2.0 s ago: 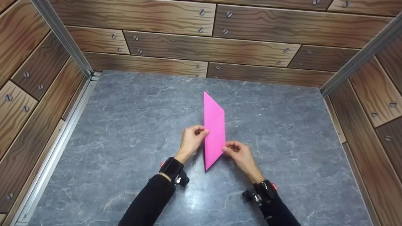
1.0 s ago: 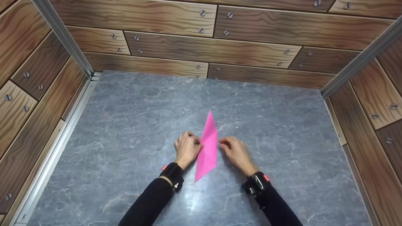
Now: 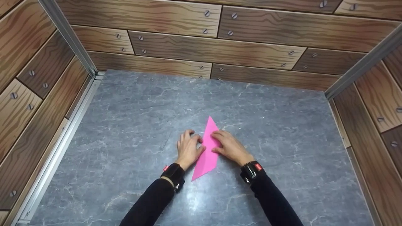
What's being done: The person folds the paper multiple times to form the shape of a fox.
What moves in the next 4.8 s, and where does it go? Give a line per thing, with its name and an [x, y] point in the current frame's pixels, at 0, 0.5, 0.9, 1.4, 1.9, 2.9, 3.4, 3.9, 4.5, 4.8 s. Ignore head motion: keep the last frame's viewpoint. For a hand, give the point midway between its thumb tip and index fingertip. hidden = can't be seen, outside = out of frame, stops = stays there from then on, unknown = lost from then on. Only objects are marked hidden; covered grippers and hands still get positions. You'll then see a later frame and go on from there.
pink origami paper: [208, 150] [211, 146] [215, 143] [216, 143] [217, 144] [217, 144] [217, 145] [213, 145] stops
left hand: [209, 147] [212, 148] [216, 152] [219, 153] stops
right hand: [217, 144] [221, 145] [226, 146] [228, 149] [230, 153] [242, 140] [243, 143] [234, 154] [229, 160] [228, 161]

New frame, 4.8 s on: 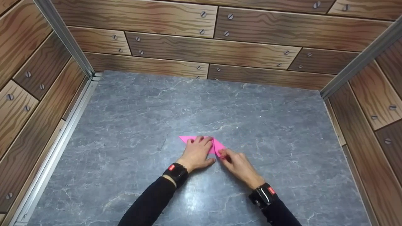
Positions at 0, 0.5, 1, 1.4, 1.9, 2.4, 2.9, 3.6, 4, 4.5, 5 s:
right hand: [225, 160] [224, 162] [224, 166] [224, 170] [226, 169] [226, 159] [226, 159] [235, 153] [234, 153] [230, 149] [223, 142]

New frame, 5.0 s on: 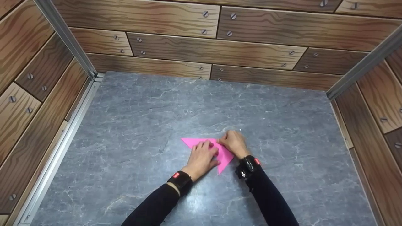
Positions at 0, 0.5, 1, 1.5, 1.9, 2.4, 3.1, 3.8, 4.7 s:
right hand: [226, 144] [224, 143] [232, 150] [242, 158] [242, 158] [237, 155] [228, 146] [226, 144] [240, 156]

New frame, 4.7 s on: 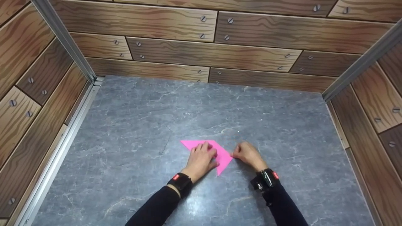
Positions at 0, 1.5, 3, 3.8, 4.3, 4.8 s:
left hand: [222, 162] [220, 158] [204, 147] [206, 147] [209, 149] [215, 156]
right hand: [239, 157] [227, 154] [227, 153] [223, 148] stops

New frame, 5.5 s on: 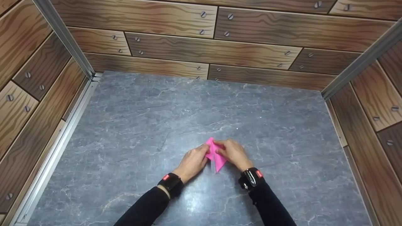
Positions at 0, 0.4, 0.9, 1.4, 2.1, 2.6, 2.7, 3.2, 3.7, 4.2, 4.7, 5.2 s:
left hand: [214, 156] [215, 155] [215, 156] [216, 160] [215, 166] [214, 166] [214, 166] [213, 165] [203, 151] [203, 153] [206, 150] [211, 145]
right hand: [219, 148] [220, 148] [220, 148] [220, 148] [220, 148] [223, 154] [224, 154] [220, 156] stops

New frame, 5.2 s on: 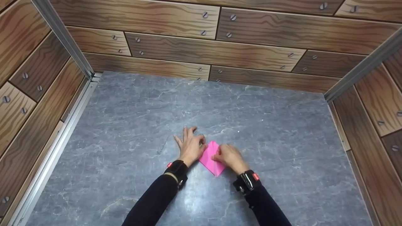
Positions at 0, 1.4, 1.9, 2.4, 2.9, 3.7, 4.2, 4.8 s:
pink origami paper: [213, 158] [213, 158] [213, 158] [213, 158] [214, 158] [216, 153] [215, 129] [214, 148]
left hand: [211, 148] [208, 153] [203, 157] [202, 158] [202, 158] [208, 148] [196, 140] [206, 160]
right hand: [221, 159] [221, 159] [221, 159] [221, 156] [226, 154] [229, 148] [232, 135] [228, 158]

